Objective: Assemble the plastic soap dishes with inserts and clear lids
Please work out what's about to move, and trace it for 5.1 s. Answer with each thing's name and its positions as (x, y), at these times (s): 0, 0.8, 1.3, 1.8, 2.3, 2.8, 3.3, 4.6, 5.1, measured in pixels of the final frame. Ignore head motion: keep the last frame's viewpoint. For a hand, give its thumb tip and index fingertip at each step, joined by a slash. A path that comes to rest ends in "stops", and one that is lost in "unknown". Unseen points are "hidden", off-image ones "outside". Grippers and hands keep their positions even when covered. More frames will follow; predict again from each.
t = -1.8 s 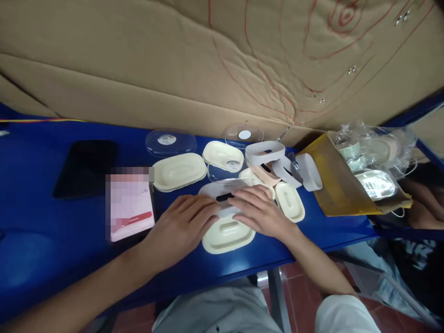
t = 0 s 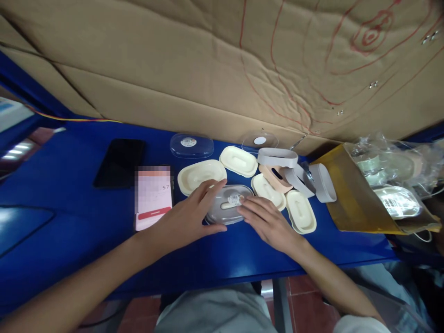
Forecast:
grey slotted soap dish insert: (228, 207) (229, 209) (227, 190) (221, 194) stops
clear lid with sticker: (230, 203) (230, 205) (227, 187) (221, 190) stops
peach slotted soap dish insert: (275, 177) (275, 177) (270, 186) (264, 210) (261, 241) (242, 246) (242, 236) (246, 233) (249, 237)
cream soap dish base: (268, 191) (268, 191) (268, 191) (254, 233) (251, 266) hidden hidden hidden hidden
clear lid with sticker: (259, 142) (259, 142) (259, 142) (259, 142) (259, 142) (259, 142) (259, 142) (247, 230) (251, 235)
left hand: (223, 224)/(226, 180) (221, 223)/(230, 197) (219, 202)/(225, 183) (230, 235)/(244, 232) (228, 266)/(256, 237) (227, 264)/(247, 240) (225, 251)/(246, 229) (234, 251)/(242, 207) (233, 253)/(246, 218)
right hand: (249, 219)/(236, 209) (248, 223)/(239, 213) (276, 203)/(272, 191) (259, 232)/(256, 214) (270, 272)/(255, 256) (260, 267)/(251, 242) (294, 197)/(289, 181) (240, 258)/(243, 231) (241, 256)/(246, 232)

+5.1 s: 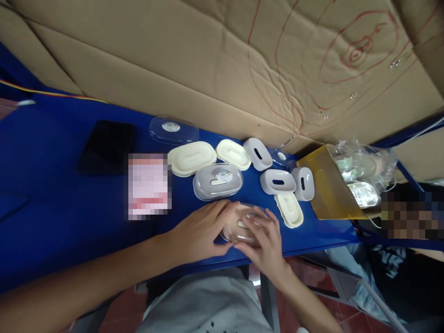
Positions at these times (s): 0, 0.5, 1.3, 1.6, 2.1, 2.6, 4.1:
peach slotted soap dish insert: (243, 225) (242, 227) (259, 203) stops
clear lid with sticker: (245, 222) (244, 224) (261, 200) stops
grey slotted soap dish insert: (257, 154) (257, 154) (253, 148) (246, 148) (242, 149) (260, 151) (243, 234)
cream soap dish base: (289, 209) (289, 209) (289, 209) (289, 209) (289, 209) (289, 209) (247, 255)
cream soap dish base: (192, 158) (192, 158) (193, 155) (196, 147) (194, 150) (191, 157) (191, 157)
left hand: (229, 238)/(242, 206) (228, 239)/(241, 205) (189, 171)/(189, 170) (190, 162)/(188, 159) (187, 165)/(188, 164) (205, 178)/(213, 169) (229, 265)/(233, 246)
right hand: (237, 241)/(243, 218) (237, 245)/(240, 226) (250, 162)/(245, 154) (253, 156)/(244, 150) (242, 163)/(236, 150) (268, 171)/(266, 156) (260, 256)/(264, 238)

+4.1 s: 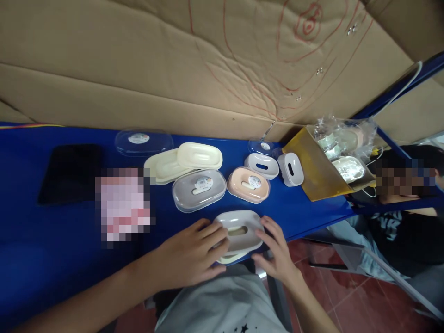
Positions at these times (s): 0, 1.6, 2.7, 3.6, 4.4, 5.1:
grey slotted soap dish insert: (199, 191) (199, 191) (199, 191) (199, 191) (199, 191) (229, 209)
clear lid with sticker: (200, 188) (200, 188) (200, 188) (200, 188) (200, 188) (229, 206)
grey slotted soap dish insert: (238, 231) (228, 227) (228, 233) (236, 229) (234, 228) (268, 189)
clear lid with sticker: (264, 148) (262, 148) (228, 228) (237, 226) (236, 224) (269, 187)
left hand: (224, 266)/(225, 247) (217, 253)/(220, 239) (219, 256)/(225, 233) (217, 245)/(227, 246) (218, 244)/(230, 232) (216, 227)/(228, 218)
right hand: (255, 250)/(255, 232) (262, 160)/(257, 143) (233, 256)/(223, 231) (249, 249)/(244, 229) (243, 246)/(239, 223) (271, 203)/(277, 183)

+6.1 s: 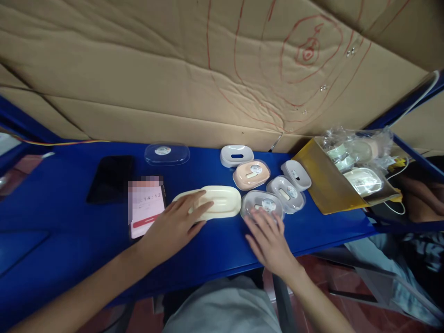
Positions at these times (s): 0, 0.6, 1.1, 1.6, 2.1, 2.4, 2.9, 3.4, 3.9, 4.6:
grey slotted soap dish insert: (262, 209) (275, 208) stops
clear lid with sticker: (263, 206) (276, 205) stops
grey slotted soap dish insert: (237, 155) (237, 155) (232, 154) (211, 235) (217, 238) (224, 230) (223, 223) (226, 219) (228, 221) (230, 219)
cream soap dish base: (189, 204) (212, 237) (214, 240) (218, 256) hidden hidden hidden hidden hidden hidden
clear lid with sticker: (166, 154) (166, 154) (166, 154) (166, 154) (166, 154) (166, 154) (166, 154) (170, 152) (224, 219) (229, 217)
cream soap dish base: (219, 202) (190, 173) (193, 176) stops
left hand: (201, 216)/(211, 202) (205, 179)/(211, 169) (222, 168)/(224, 165) (184, 274)/(205, 264) (194, 276)/(213, 264) (207, 255)/(217, 248) (174, 184)/(175, 174) (178, 160)/(163, 142) (226, 237)/(218, 217) (221, 239)/(229, 214)
right hand: (249, 234)/(242, 217) (232, 249)/(221, 243) (258, 238)/(249, 226) (238, 245)/(228, 229) (242, 243)/(230, 241) (244, 243)/(233, 242) (239, 241)/(229, 227) (240, 237)/(232, 222) (244, 233)/(241, 209) (245, 233)/(247, 210)

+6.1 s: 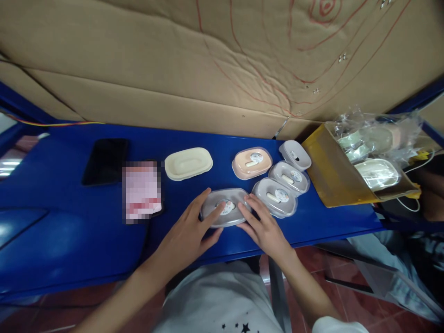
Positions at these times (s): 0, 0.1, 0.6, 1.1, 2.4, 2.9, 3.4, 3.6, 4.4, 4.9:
grey slotted soap dish insert: (275, 198) (275, 198) (265, 194) (240, 163) (240, 163) (240, 163) (240, 163) (240, 163) (240, 163) (226, 157)
clear lid with sticker: (276, 196) (276, 196) (266, 191) (240, 160) (240, 160) (240, 160) (240, 160) (240, 160) (240, 160) (227, 154)
grey slotted soap dish insert: (289, 179) (289, 179) (289, 179) (277, 167) stops
clear lid with sticker: (291, 176) (291, 176) (291, 176) (279, 164) stops
grey slotted soap dish insert: (225, 209) (225, 209) (250, 231) (247, 192) (236, 197) (236, 197) (236, 197) (236, 197) (239, 192) (178, 167)
clear lid with sticker: (225, 206) (226, 206) (249, 228) (247, 189) (236, 193) (236, 193) (236, 193) (236, 193) (239, 188) (177, 162)
grey slotted soap dish insert: (295, 154) (295, 154) (295, 154) (295, 154) (216, 234) (195, 235) (198, 255) (207, 269) (194, 220) (204, 238)
cream soap dish base: (188, 164) (188, 164) (188, 164) (188, 164) (188, 164) (188, 164) (187, 193) (190, 210) (196, 199) (196, 199)
clear lid with sticker: hidden hidden hidden hidden (300, 177) (300, 201) stops
left hand: (216, 226)/(225, 204) (218, 225)/(225, 203) (226, 239)/(243, 225) (230, 200)/(240, 183) (208, 260)/(219, 253) (188, 259)/(194, 252) (183, 279)/(195, 276) (182, 295)/(199, 295) (192, 242)/(196, 234) (195, 260)/(204, 254)
right hand: (240, 222)/(238, 203) (240, 222)/(238, 202) (283, 216)/(277, 200) (291, 185)/(292, 171) (296, 195)/(300, 186) (240, 229)/(220, 223) (177, 208)/(180, 209) (192, 229)/(194, 231) (245, 205)/(235, 191) (216, 186)/(207, 171)

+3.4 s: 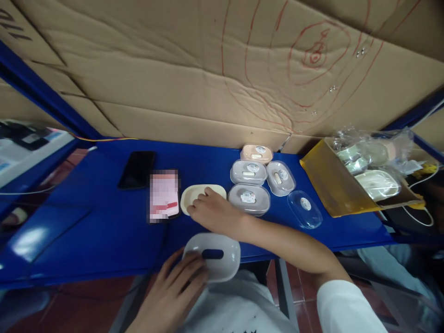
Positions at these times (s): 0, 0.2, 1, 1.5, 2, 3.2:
grey slotted soap dish insert: (248, 173) (248, 173) (248, 173) (237, 167) stops
clear lid with sticker: (249, 170) (249, 170) (249, 170) (238, 165) stops
grey slotted soap dish insert: (249, 201) (249, 201) (249, 197) (202, 174) stops
clear lid with sticker: (249, 197) (249, 197) (250, 193) (200, 170) stops
grey slotted soap dish insert: (212, 256) (220, 269) (208, 223) (217, 240) (227, 231) (239, 236)
cream soap dish base: (203, 199) (205, 214) (211, 204) (211, 204) (234, 210) hidden
clear lid with sticker: (305, 209) (305, 209) (305, 209) (305, 209) (305, 209) (245, 232)
left hand: (199, 276)/(209, 274) (198, 290)/(213, 292) (206, 242)/(211, 235) (209, 259)/(217, 254) (219, 252)/(221, 236) (223, 251)/(222, 226)
right hand: (195, 211)/(197, 213) (207, 231)/(208, 233) (254, 211)/(245, 197) (229, 193)/(221, 179) (242, 248)/(235, 218) (258, 257)/(251, 237)

